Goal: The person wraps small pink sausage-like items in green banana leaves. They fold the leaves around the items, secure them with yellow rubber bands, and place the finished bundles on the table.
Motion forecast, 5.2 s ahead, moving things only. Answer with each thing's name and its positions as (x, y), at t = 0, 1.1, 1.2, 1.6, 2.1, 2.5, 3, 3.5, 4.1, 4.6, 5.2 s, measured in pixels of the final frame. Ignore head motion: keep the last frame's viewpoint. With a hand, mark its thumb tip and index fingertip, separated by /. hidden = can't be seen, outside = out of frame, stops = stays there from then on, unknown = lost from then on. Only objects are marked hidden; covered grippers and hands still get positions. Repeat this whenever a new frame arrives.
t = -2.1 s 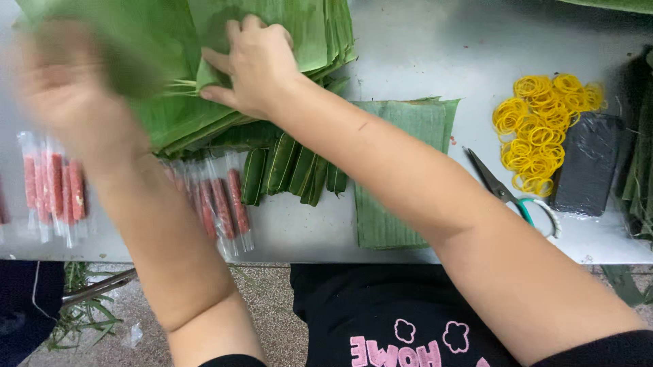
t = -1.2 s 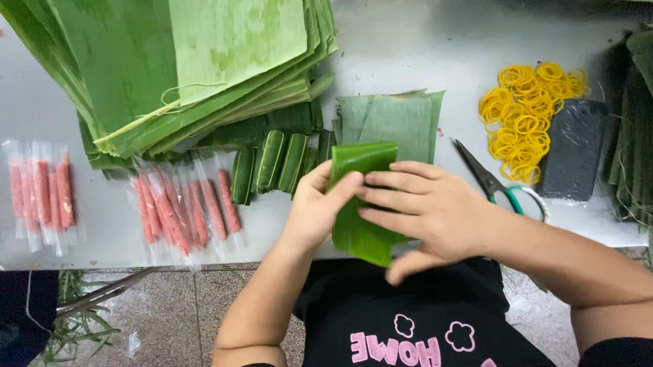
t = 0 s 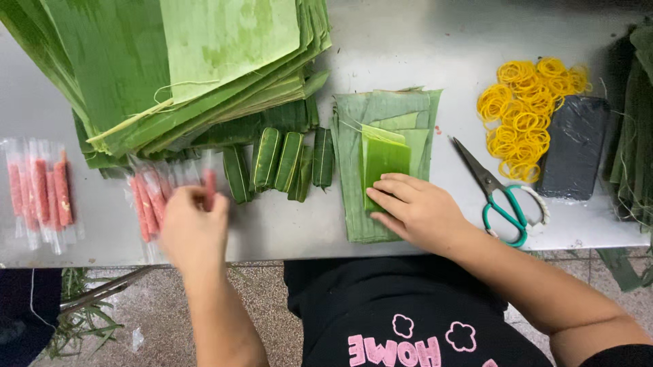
bright green banana leaf piece: (386, 165) (391, 170) (391, 160) (387, 160) (393, 141) (380, 149) (382, 183) (387, 177) hidden hidden hidden
pink wrapped sausage: (209, 190) (390, 184) hidden hidden hidden hidden hidden hidden hidden hidden hidden
dark green banana leaf wrapper: (386, 168) (386, 168) (386, 168) (386, 168) (386, 168) (386, 168) (386, 168) (386, 168) (389, 168) (383, 140) (383, 188)
left hand: (217, 194)/(203, 193) (383, 210)/(383, 186) (386, 191)/(384, 175) (381, 190)/(377, 174) (391, 140)/(382, 117) (377, 191)/(375, 185) (380, 245)/(384, 222) (381, 181)/(375, 170) (382, 177)/(378, 167) (374, 158)/(375, 124) (400, 205)/(394, 169)
right hand: (375, 215)/(371, 190) (401, 214)/(396, 186) (402, 194)/(397, 180) (398, 191)/(399, 173) (410, 184)/(395, 154) (403, 183)/(391, 153) (399, 217)/(394, 189) (398, 202)/(397, 182) (396, 187)/(392, 166) (403, 156)/(392, 127) (407, 191)/(383, 141)

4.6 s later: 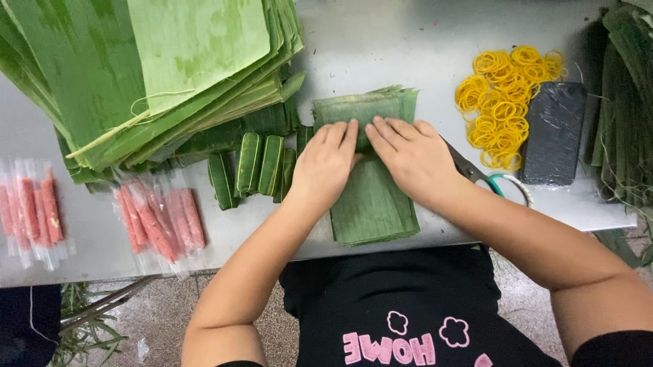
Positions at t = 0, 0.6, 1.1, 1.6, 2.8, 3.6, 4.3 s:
dark green banana leaf wrapper: (362, 140) (359, 188) (379, 202) (387, 237) (393, 233) (367, 213) (375, 217)
left hand: (358, 158)/(355, 124) (380, 203)/(373, 168) (378, 240)/(363, 157) (383, 241)/(384, 193) (393, 249)/(379, 195) (377, 249)/(355, 181) (388, 252)/(359, 181)
right hand: (387, 154)/(373, 126) (386, 189)/(361, 141) (387, 243)/(376, 171) (389, 266)/(369, 219) (387, 201)/(376, 207) (386, 181)/(389, 161) (480, 109)/(492, 103)

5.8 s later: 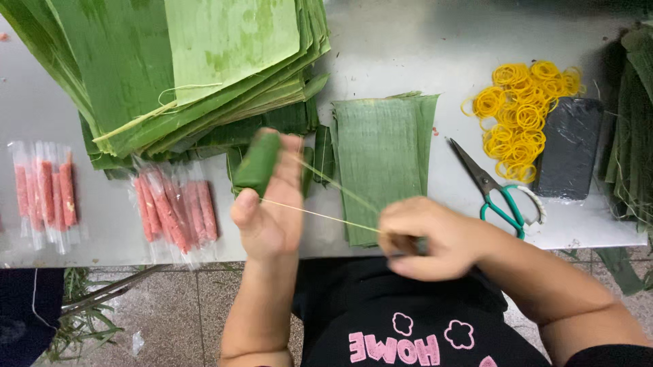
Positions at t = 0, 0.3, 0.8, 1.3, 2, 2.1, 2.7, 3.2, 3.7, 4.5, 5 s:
dark green banana leaf wrapper: (257, 163) (360, 220) (370, 208) (242, 165) stops
yellow rubber band: (332, 204) (385, 173) (387, 216) hidden hidden hidden hidden hidden hidden hidden hidden
bright green banana leaf piece: hidden hidden hidden (204, 57) (209, 53) (205, 46) (21, 315) (369, 131) (383, 235) (382, 168) (374, 172)
left hand: (283, 194)/(286, 136) (383, 241)/(318, 204) (384, 245)/(362, 157) (259, 205)/(233, 149) (204, 19)/(195, 17) (195, 1)/outside (143, 205)/(103, 183) (353, 204)/(357, 179) (376, 203)/(384, 191) (125, 217)/(110, 219) (141, 212)/(130, 213)
right hand: (395, 269)/(398, 254) (388, 185)/(370, 144) (387, 217)/(358, 179) (300, 116)/(295, 100) (255, 68)/(239, 34) (257, 67)/(239, 34) (284, 55)/(276, 21) (500, 169)/(540, 131) (400, 263)/(397, 205) (388, 206)/(371, 187) (379, 213)/(363, 193)

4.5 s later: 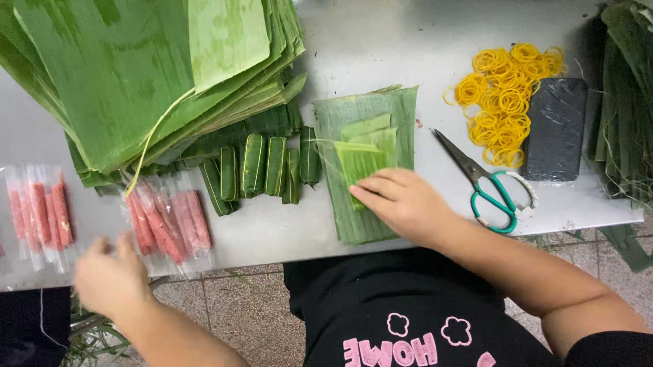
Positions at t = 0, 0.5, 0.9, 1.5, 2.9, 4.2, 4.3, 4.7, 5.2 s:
bright green banana leaf piece: (365, 168) (360, 172) (359, 173) (362, 165) (365, 150) (368, 175) (366, 176) hidden hidden
pink wrapped sausage: (138, 226) (130, 225) (125, 220) (338, 190) hidden hidden hidden hidden hidden
dark green banana leaf wrapper: (365, 168) (365, 168) (365, 168) (365, 168) (365, 168) (365, 168) (365, 168) (367, 169) (357, 136)
left hand: (122, 234)/(108, 236) (138, 227)/(127, 229) (133, 225)/(122, 223) (336, 193)/(335, 183) (355, 171)/(349, 162) (363, 202)/(359, 186) (359, 195)/(352, 181) (353, 192)/(351, 175) (347, 153)/(348, 117)
right hand: (375, 205)/(355, 188) (368, 213)/(349, 194) (367, 216)/(348, 195) (383, 197)/(376, 194) (384, 178)/(369, 159) (377, 203)/(370, 180) (376, 198)/(369, 177) (371, 186)/(363, 163) (365, 152)/(359, 123)

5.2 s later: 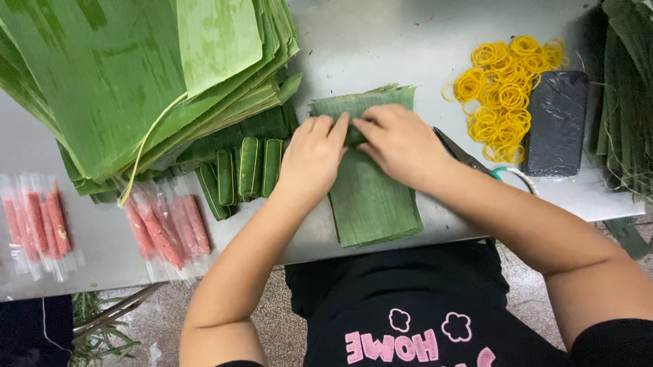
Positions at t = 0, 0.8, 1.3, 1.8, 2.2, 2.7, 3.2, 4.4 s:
dark green banana leaf wrapper: (353, 133) (351, 191) (366, 188) (389, 233) (377, 195) (402, 218) (390, 207) (279, 169)
yellow rubber band: hidden hidden hidden hidden hidden (447, 92) (452, 90) (332, 201)
left hand: (346, 150)/(345, 113) (370, 194)/(362, 176) (381, 241)/(356, 156) (382, 231)/(393, 169) (377, 214)/(380, 161) (394, 244)/(392, 180) (397, 235)/(372, 169) (279, 208)/(298, 143)
right hand: (364, 149)/(357, 120) (376, 224)/(352, 195) (383, 234)/(356, 183) (373, 234)/(362, 223) (384, 226)/(366, 196) (403, 187)/(391, 181) (450, 98)/(457, 97) (370, 248)/(368, 229)

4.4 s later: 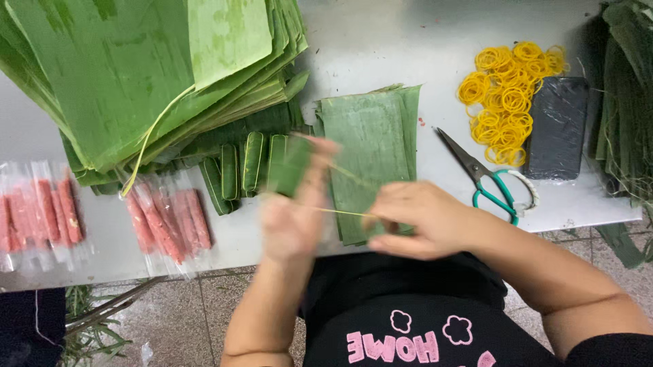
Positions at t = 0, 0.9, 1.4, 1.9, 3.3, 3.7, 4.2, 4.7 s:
dark green banana leaf wrapper: (290, 166) (353, 205) (225, 181) (229, 162) stops
yellow rubber band: (342, 199) (366, 212) (224, 177) (230, 162) stops
wide pale green banana leaf piece: (231, 39) (231, 39) (231, 39) hidden (196, 120) (309, 115) (386, 208) (376, 236)
left hand: (289, 205)/(306, 142) (365, 246)/(349, 168) (247, 214)/(203, 159) (213, 191)/(230, 162) (208, 118)/(231, 90) (346, 178)/(349, 149) (354, 173)/(381, 168) (380, 227)/(375, 218)
right hand: (376, 247)/(373, 228) (364, 192)/(346, 182) (278, 111)/(276, 97) unknown

